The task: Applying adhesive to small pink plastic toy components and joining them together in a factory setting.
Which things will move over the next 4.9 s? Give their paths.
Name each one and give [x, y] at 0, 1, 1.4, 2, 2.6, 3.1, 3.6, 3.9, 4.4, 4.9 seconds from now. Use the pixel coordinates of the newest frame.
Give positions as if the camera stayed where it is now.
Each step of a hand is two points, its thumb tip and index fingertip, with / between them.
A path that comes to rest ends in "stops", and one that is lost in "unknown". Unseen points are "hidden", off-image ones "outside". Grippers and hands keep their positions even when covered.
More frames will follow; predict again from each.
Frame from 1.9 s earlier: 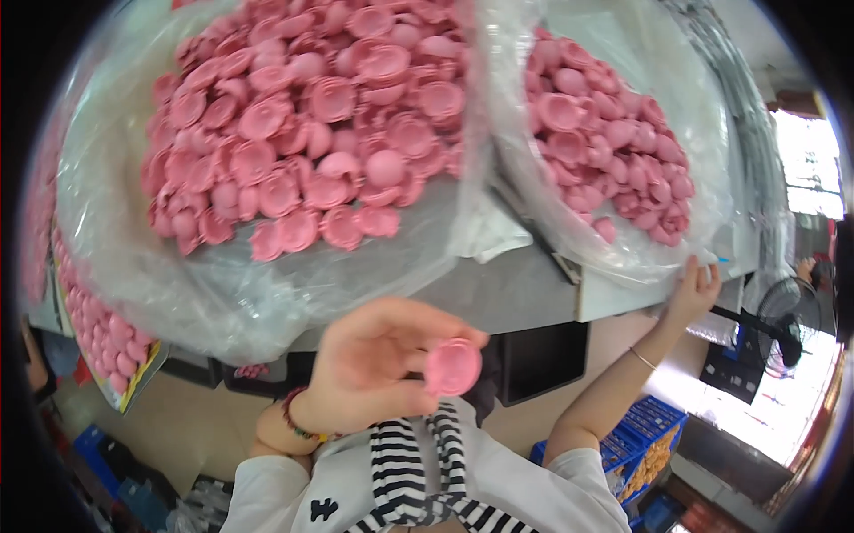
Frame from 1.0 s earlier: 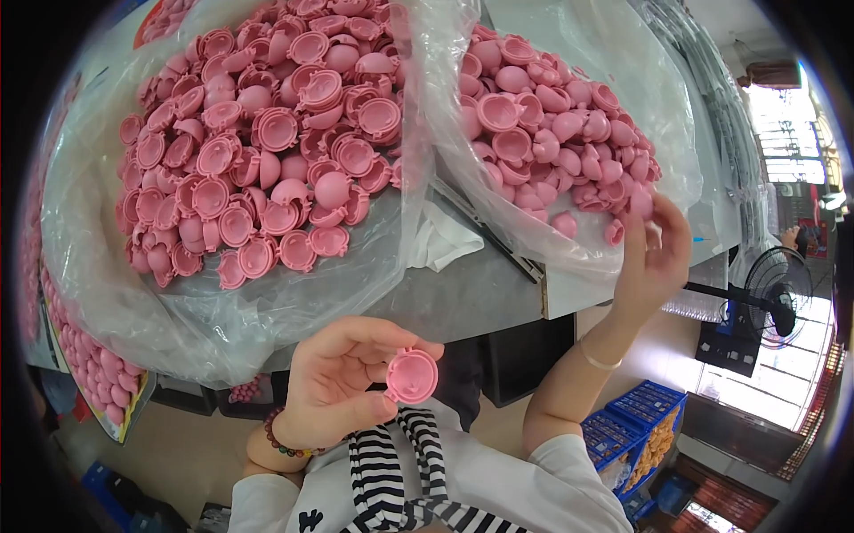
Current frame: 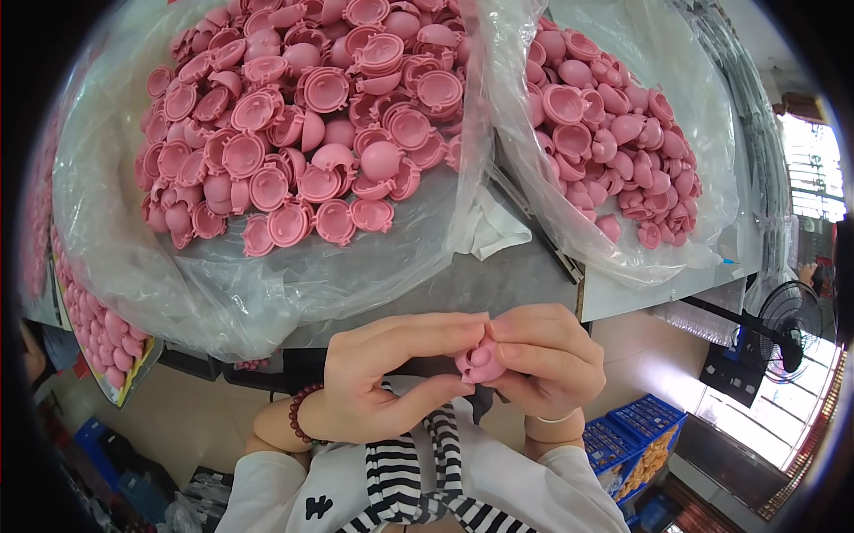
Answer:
pink plastic half shell: [472, 364] [476, 370] [440, 375] [260, 477] hidden hidden hidden hidden hidden hidden
pink plastic half shell: [487, 360] [481, 377] [444, 382] [263, 482] hidden hidden hidden hidden hidden hidden
pink plastic half shell: [258, 235] [258, 235] [258, 235] [258, 235] [254, 237] [457, 375] [465, 368] [470, 358] [468, 356] [460, 356]
glue bottle with blue tip: [709, 260] [709, 260] [709, 260] [714, 286] [673, 326] [561, 405] [600, 375] [599, 433] [582, 427] [575, 414]
left hand: [457, 384]/[467, 330] [483, 412]/[493, 350] [396, 420]/[483, 357] [252, 499]/[276, 461] [247, 260]/[240, 238] [448, 412]/[448, 388] [455, 408]/[468, 326] [446, 389]/[467, 321] [444, 386]/[465, 321] [447, 391]/[457, 326]
right hand: [475, 371]/[497, 344] [475, 383]/[493, 384] [704, 294]/[723, 308] [718, 289]/[710, 285] [684, 354]/[679, 295] [592, 432]/[550, 367] [604, 398]/[603, 319] [582, 487]/[575, 386] [570, 491]/[555, 381] [572, 478]/[558, 361]

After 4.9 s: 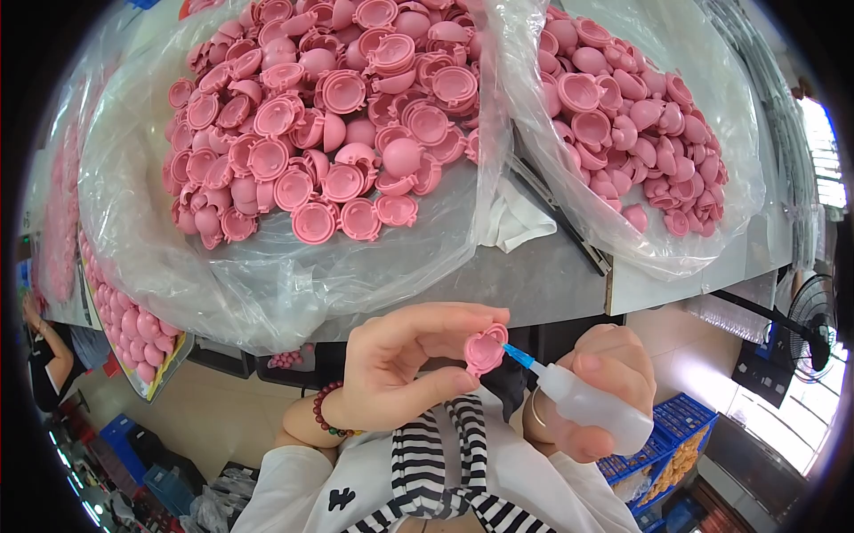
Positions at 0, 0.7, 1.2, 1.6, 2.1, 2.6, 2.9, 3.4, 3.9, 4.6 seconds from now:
pink plastic half shell: [486, 349] [480, 340] [490, 372] [502, 379] [492, 365] [496, 360] [497, 356] [488, 362] [470, 380] [457, 378]
pink plastic half shell: [675, 224] [675, 224] [675, 224] [681, 226] [533, 295] [513, 359] [511, 352] [492, 369] [471, 386] [451, 386]
glue bottle with blue tip: [596, 409] [710, 315] [743, 252] stops
left hand: [472, 384]/[483, 319] [454, 359]/[474, 289] [468, 407]/[479, 335] [479, 412]/[495, 349] [471, 401]/[481, 332] [485, 378]/[495, 325] [494, 382]/[505, 321] [491, 393]/[504, 339] [436, 430]/[496, 350] [440, 431]/[485, 360]
right hand: [592, 477]/[583, 355] [724, 333]/[739, 303] [737, 261]/[760, 274] [677, 239]/[686, 223] [533, 318]/[540, 287] [504, 364]/[521, 333] [506, 355]/[522, 333] [497, 378]/[506, 373] [687, 333]/[693, 327] [730, 246]/[731, 245]

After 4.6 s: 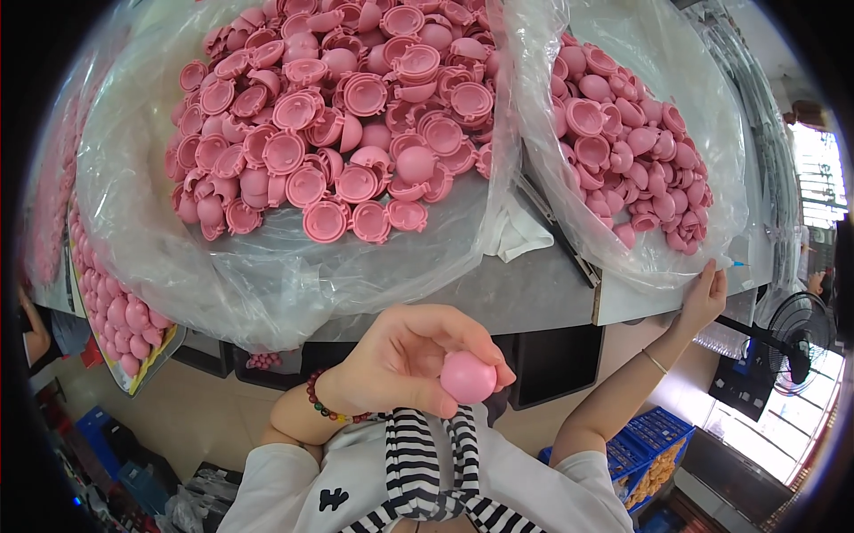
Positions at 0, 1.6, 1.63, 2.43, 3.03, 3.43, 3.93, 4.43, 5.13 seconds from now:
pink plastic half shell: [467, 374] [452, 365] [451, 365] hidden hidden hidden hidden hidden hidden
pink plastic half shell: [470, 378] [453, 369] [451, 368] hidden hidden hidden hidden hidden hidden
pink plastic half shell: [243, 216] [243, 216] [243, 216] [243, 216] [246, 219] [224, 313] [300, 342] [475, 351] [481, 353]
glue bottle with blue tip: [717, 261] [717, 261] [717, 261] [717, 261] [717, 261] [721, 263] [680, 372] [560, 361] [590, 426]
white wiping cloth: [518, 232] [511, 292] [502, 264] [498, 227] stops
left hand: [449, 426]/[490, 359] [451, 414]/[455, 335] [451, 413]/[455, 336] [116, 271]/[107, 241] [243, 236]/[234, 225] [164, 297]/[211, 290] [241, 344]/[280, 341] [475, 379]/[490, 327] unknown
right hand: [709, 263]/[710, 262] [505, 336]/[511, 312] [503, 311]/[513, 279] [662, 310]/[670, 292] [700, 270]/[711, 267] [706, 263]/[703, 264] [683, 357]/[663, 320] [540, 388]/[526, 334] [559, 498]/[570, 383]

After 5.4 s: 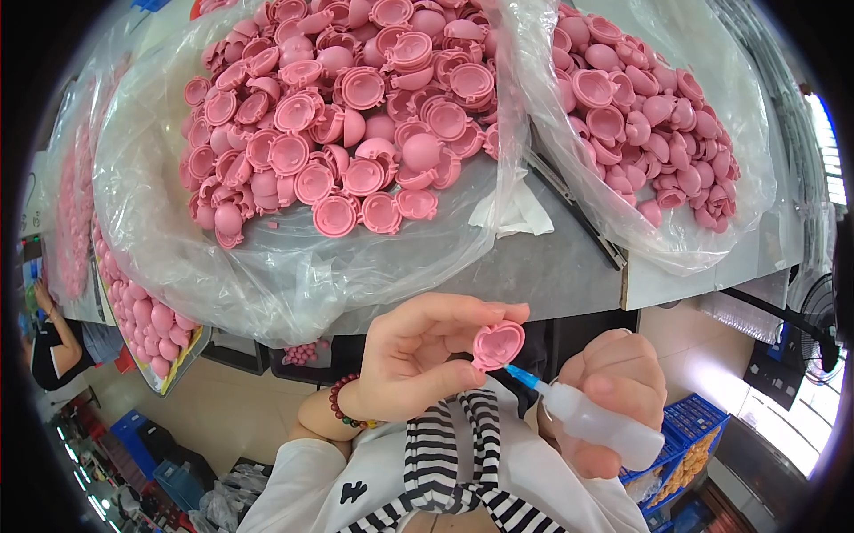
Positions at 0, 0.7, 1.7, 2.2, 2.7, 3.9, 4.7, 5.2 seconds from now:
pink plastic half shell: [498, 345] [485, 342] [504, 363] [503, 368] [496, 344] [511, 358] [493, 369] [480, 352]
pink plastic half shell: [649, 212] [649, 212] [649, 212] [649, 213] [549, 281] [517, 360] [494, 373] [474, 356]
glue bottle with blue tip: [604, 425] [608, 406] [748, 254] stops
left hand: [476, 381]/[493, 311] [472, 378]/[479, 314] [475, 400]/[494, 323] [481, 404]/[496, 332] [474, 384]/[485, 305] [519, 391]/[526, 329] [489, 421]/[519, 343] [444, 357]/[510, 338]
right hand: [583, 499]/[589, 376] [589, 478]/[602, 354] [756, 266]/[776, 285] [647, 229]/[659, 203] [557, 311]/[555, 270] [517, 369]/[533, 364] [582, 380]/[588, 387] [748, 264]/[761, 273]

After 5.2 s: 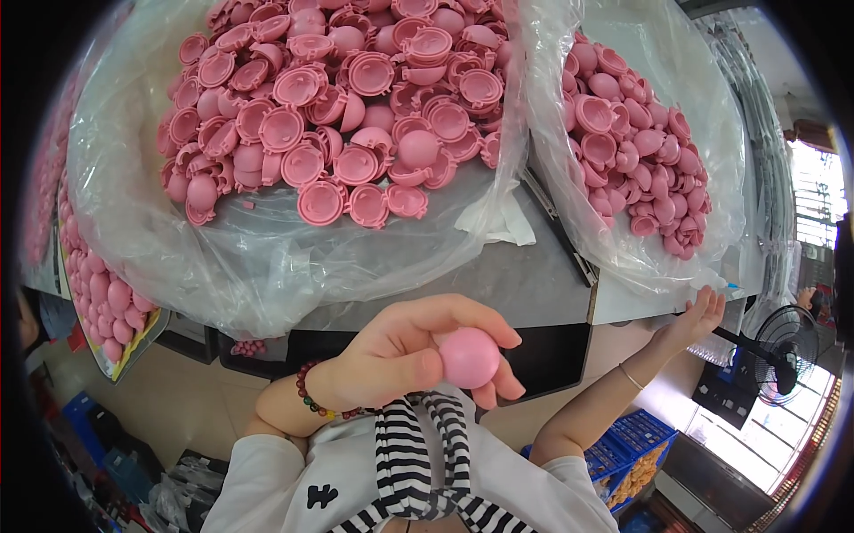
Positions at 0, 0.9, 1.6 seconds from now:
pink plastic half shell: [467, 356] [75, 316] hidden
pink plastic half shell: [470, 360] [84, 315] hidden
glue bottle with blue tip: [711, 281] [664, 317] [622, 337]
left hand: [438, 360]/[490, 344] [67, 318]/[58, 299] [219, 211]/[196, 163]
right hand: [708, 289]/[720, 298] [673, 347]/[667, 276] [629, 365]/[616, 301]

